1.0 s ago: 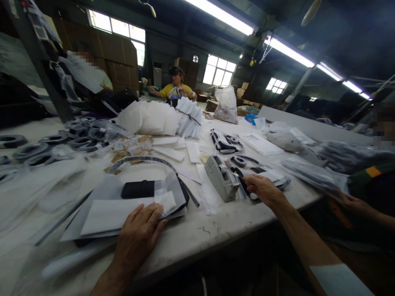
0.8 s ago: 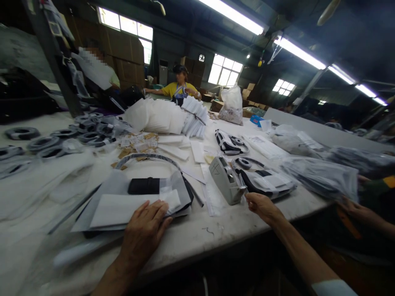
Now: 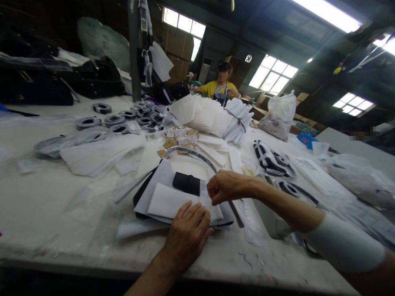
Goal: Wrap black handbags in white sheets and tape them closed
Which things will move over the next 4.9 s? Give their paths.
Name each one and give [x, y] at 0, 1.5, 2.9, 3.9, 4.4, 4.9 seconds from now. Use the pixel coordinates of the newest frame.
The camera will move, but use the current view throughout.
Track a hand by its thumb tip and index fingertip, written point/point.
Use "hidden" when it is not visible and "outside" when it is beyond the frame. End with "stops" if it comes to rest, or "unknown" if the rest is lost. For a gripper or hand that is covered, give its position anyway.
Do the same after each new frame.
black handbag in white wrapping: [181, 196] [183, 196] [198, 199] [196, 198] stops
left hand: [210, 226]/[212, 214] [200, 226]/[204, 211] [167, 236]/[166, 220] [156, 237]/[154, 210] [160, 219]/[160, 203] [158, 216]/[158, 200]
right hand: [215, 204]/[214, 202] [187, 236]/[191, 201] [179, 229]/[178, 208] [182, 230]/[174, 206] [179, 222]/[172, 205] [163, 233]/[171, 204]

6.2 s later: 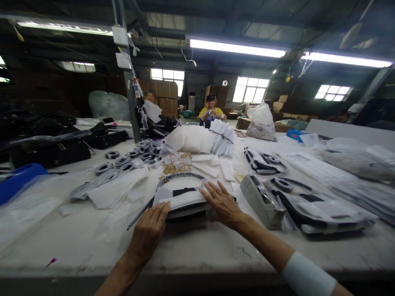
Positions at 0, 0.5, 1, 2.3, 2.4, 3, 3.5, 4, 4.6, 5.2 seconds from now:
black handbag in white wrapping: [187, 198] [185, 203] [185, 202] [180, 200] [179, 201] [178, 198] [180, 199] [177, 198] [178, 196] [176, 192]
white paper strip: hidden hidden hidden [244, 213] [246, 212] [243, 215] [245, 216] [247, 219] [170, 278] [188, 251]
left hand: [159, 218]/[172, 204] [163, 227]/[170, 213] [159, 228]/[168, 216] [155, 225]/[153, 207] [155, 225]/[153, 207] [154, 223]/[152, 206] [155, 222]/[153, 206] [153, 222]/[152, 207] [152, 223]/[150, 207] [150, 221]/[148, 208]
right hand: [209, 219]/[200, 192] [214, 219]/[209, 201] [197, 186]/[199, 191] [248, 210]/[246, 212] [249, 205]/[248, 207] [249, 223]/[247, 222] [248, 223]/[245, 222] [248, 212]/[245, 215] [179, 272]/[177, 270] [178, 212]/[180, 213]

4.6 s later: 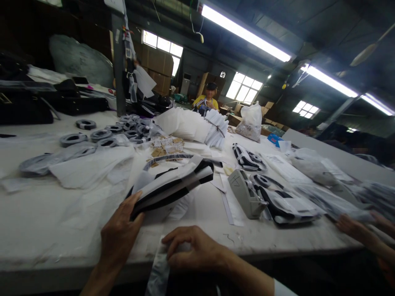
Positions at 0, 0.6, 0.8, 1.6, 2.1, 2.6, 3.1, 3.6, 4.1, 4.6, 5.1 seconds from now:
black handbag in white wrapping: [172, 182] [170, 177] [174, 181] [180, 192] [175, 193] [176, 191] [178, 193] [183, 192] [185, 195] [186, 194] [187, 191]
white paper strip: [160, 267] [174, 236] [174, 236] [171, 236] [165, 178] [168, 172] [166, 167] [168, 194] [170, 193] [170, 192] [171, 190]
left hand: [140, 208]/[139, 191] [137, 206]/[136, 192] [137, 209]/[139, 193] [158, 215]/[168, 203] [157, 219]/[168, 206] [158, 216]/[167, 206] [157, 221]/[168, 206] [155, 221]/[162, 205] [158, 219]/[167, 206] [157, 225]/[168, 207] [166, 215]/[169, 208]
right hand: [170, 261]/[167, 258] [166, 198]/[167, 198] unknown

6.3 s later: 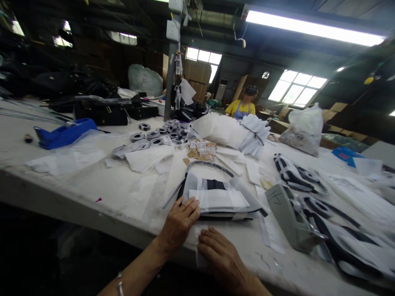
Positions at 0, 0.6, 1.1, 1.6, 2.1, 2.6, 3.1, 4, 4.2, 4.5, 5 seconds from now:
piece of clear tape: hidden hidden hidden hidden hidden hidden hidden [319, 245] [325, 251] [313, 257] [202, 199]
left hand: [194, 215]/[202, 210] [197, 215]/[203, 212] [201, 206]/[201, 208] [198, 199]/[200, 202] [208, 218]/[210, 207] [204, 220]/[211, 209] [204, 217]/[209, 207] [202, 215]/[206, 206] [201, 215]/[208, 209] [200, 214]/[209, 208] [197, 217]/[209, 208]
right hand: [207, 252]/[196, 246] [206, 247]/[196, 252] [201, 199]/[205, 202] [202, 201]/[205, 202] [202, 199]/[204, 199] [287, 198]/[286, 199] unknown

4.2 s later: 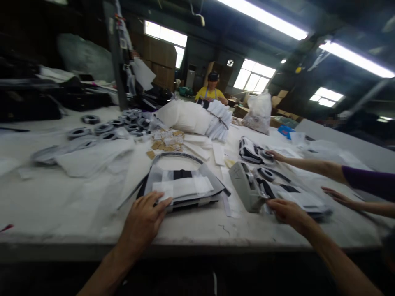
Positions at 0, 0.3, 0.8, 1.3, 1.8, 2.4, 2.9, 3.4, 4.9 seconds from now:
black handbag in white wrapping: [183, 184] [180, 185] [180, 188] [179, 186] [177, 187] [177, 188] [183, 197] [178, 183] [178, 183]
white paper strip: [167, 185] [163, 186] [162, 184] [161, 192] [161, 197] [165, 186] [167, 198] hidden hidden
piece of clear tape: [265, 206] [258, 212] [162, 192] [159, 187] [161, 188] hidden hidden hidden hidden
left hand: [162, 208]/[170, 200] [160, 208]/[170, 199] [158, 211]/[170, 199] [161, 211]/[170, 199] [159, 210]/[170, 198] [157, 211]/[169, 199] [148, 205]/[157, 193] [152, 146]/[150, 145] [137, 142]/[135, 146]
right hand: [264, 199]/[269, 206] [258, 212]/[266, 219] [168, 196]/[167, 197] [161, 191]/[160, 186] [149, 182]/[151, 164] [181, 178]/[183, 166] [185, 191]/[187, 180] [133, 159]/[137, 149] [137, 158]/[136, 157]

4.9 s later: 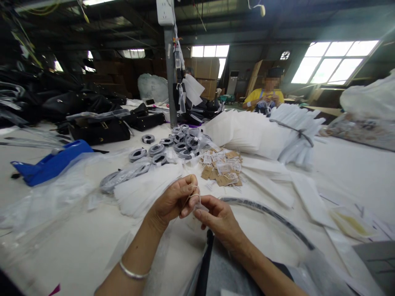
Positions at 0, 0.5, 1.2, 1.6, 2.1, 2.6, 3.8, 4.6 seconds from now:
hang tag with string: [200, 210] [197, 210] [201, 214] [201, 205] [199, 200] [198, 229] [192, 212] [230, 225]
left hand: [195, 186]/[192, 190] [196, 185]/[194, 188] [198, 184]/[195, 189] [211, 202]/[207, 195] [193, 201]/[194, 197] [205, 207]/[207, 204] [209, 190]/[209, 200] [209, 197]/[209, 204]
right hand: [194, 212]/[192, 204] [199, 205]/[198, 207] [210, 194]/[200, 199] [208, 193]/[206, 194] [215, 189]/[211, 198] [212, 192]/[208, 202] [221, 193]/[220, 182] [253, 180]/[250, 183]

